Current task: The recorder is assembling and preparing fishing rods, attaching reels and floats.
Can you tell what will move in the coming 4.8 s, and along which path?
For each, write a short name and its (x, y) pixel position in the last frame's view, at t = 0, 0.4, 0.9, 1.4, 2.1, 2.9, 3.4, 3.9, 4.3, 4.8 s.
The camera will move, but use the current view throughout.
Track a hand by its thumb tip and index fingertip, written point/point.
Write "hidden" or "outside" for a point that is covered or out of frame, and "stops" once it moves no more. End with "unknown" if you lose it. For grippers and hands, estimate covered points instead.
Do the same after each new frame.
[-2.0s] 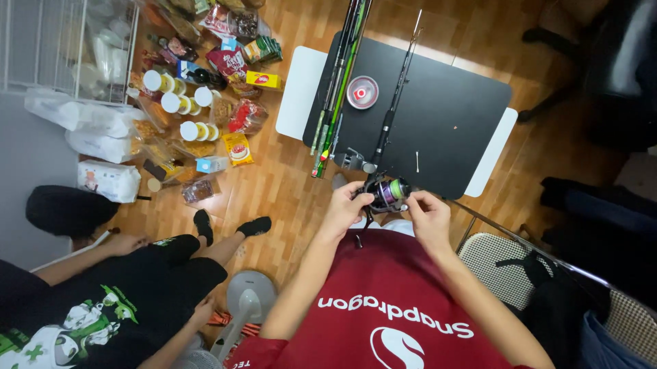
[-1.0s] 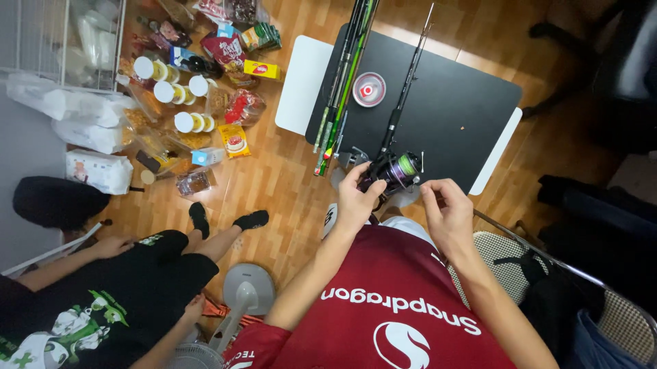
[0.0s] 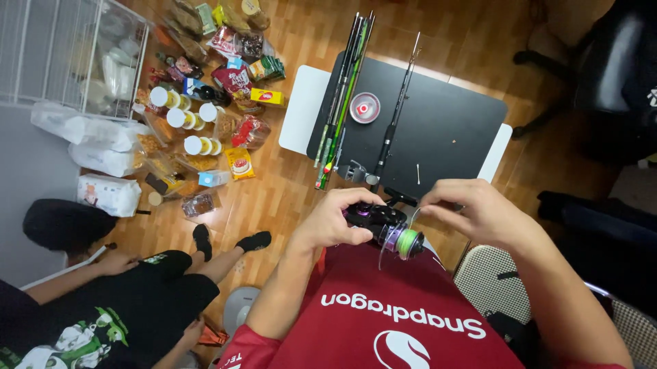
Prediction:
black and purple spinning reel with green line: (390, 229) (383, 210) (385, 202) (376, 203) (389, 229) (386, 203) (388, 202) (399, 206) (393, 203) (396, 219)
left hand: (369, 234)/(380, 207) (367, 219)/(369, 189) (358, 211)/(371, 181) (347, 208)/(365, 179) (364, 225)/(386, 206) (360, 207)/(377, 184) (360, 205)/(377, 182) (371, 211)/(384, 180) (365, 208)/(384, 180) (368, 218)/(393, 195)
right hand: (426, 214)/(424, 209) (442, 261)/(441, 255) (424, 252)/(422, 251) (447, 247)/(446, 247) (479, 230)/(477, 232) (440, 298)/(433, 301) (473, 249)/(462, 231) (412, 243)/(438, 199) (422, 244)/(422, 237) (427, 251)/(428, 241)

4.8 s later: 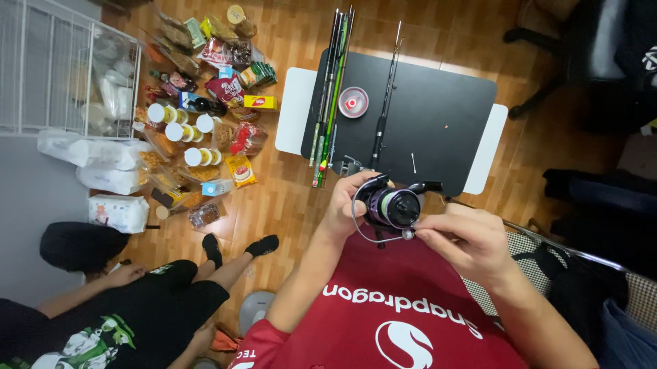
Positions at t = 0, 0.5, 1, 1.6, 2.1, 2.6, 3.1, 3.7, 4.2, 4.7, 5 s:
black and purple spinning reel with green line: (390, 206) (392, 212) (397, 225) (403, 237) (399, 212) (392, 210) (397, 216) (398, 207) (390, 175) (407, 193) (383, 195)
left hand: (361, 206)/(386, 182) (364, 208)/(392, 187) (373, 222)/(394, 199) (380, 235)/(402, 212) (374, 208)/(395, 185) (366, 205)/(393, 185) (370, 208)/(400, 189) (372, 203)/(402, 189) (366, 183)/(386, 160) (389, 203)/(393, 172) (364, 201)/(367, 174)
right hand: (422, 233)/(422, 224) (409, 217)/(406, 211) (433, 221)/(431, 208) (436, 194)/(434, 186) (425, 250)/(426, 245) (426, 265)/(426, 260) (423, 246)/(423, 238) (417, 235)/(420, 227) (408, 260)/(409, 251) (533, 194)/(548, 149) (420, 217)/(405, 192)

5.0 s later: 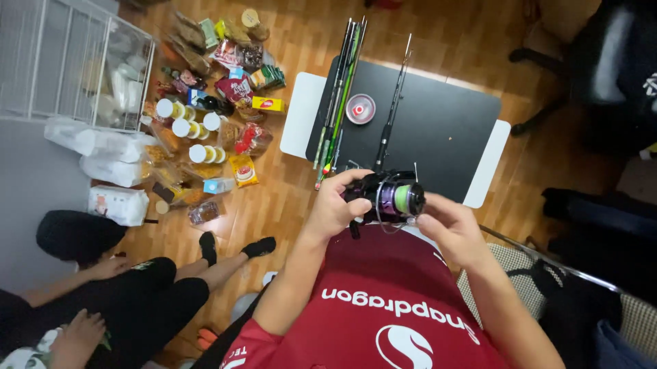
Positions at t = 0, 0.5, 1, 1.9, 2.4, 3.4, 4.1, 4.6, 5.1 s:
black and purple spinning reel with green line: (388, 198) (405, 209) (411, 207) (396, 191) (385, 183) (369, 150) stops
left hand: (370, 203)/(374, 177) (395, 213)/(395, 190) (406, 207)/(407, 185) (388, 183)/(389, 166) (378, 175)/(378, 158) (360, 126)/(361, 117) (360, 124)/(358, 113) (360, 129)/(360, 113) (361, 133)/(357, 117)
right hand: (424, 221)/(410, 196) (444, 205)/(435, 192) (450, 196)/(446, 190) (429, 176)/(426, 167) (427, 188)/(423, 182) (377, 117)/(378, 117) (376, 129)/(373, 129) (378, 126)/(377, 121) (414, 153)/(412, 150)

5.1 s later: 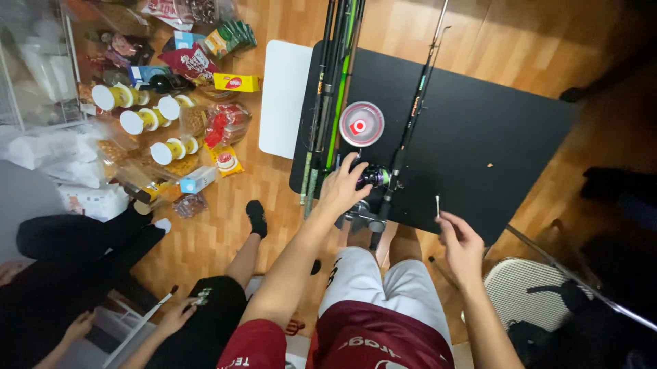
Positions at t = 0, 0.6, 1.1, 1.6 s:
black and purple spinning reel with green line: (374, 177) (367, 154) stops
left hand: (369, 188)/(364, 164) (335, 285)/(331, 279) (340, 300)/(335, 296) (336, 272)/(340, 275)
right hand: (443, 222)/(439, 213) outside unknown

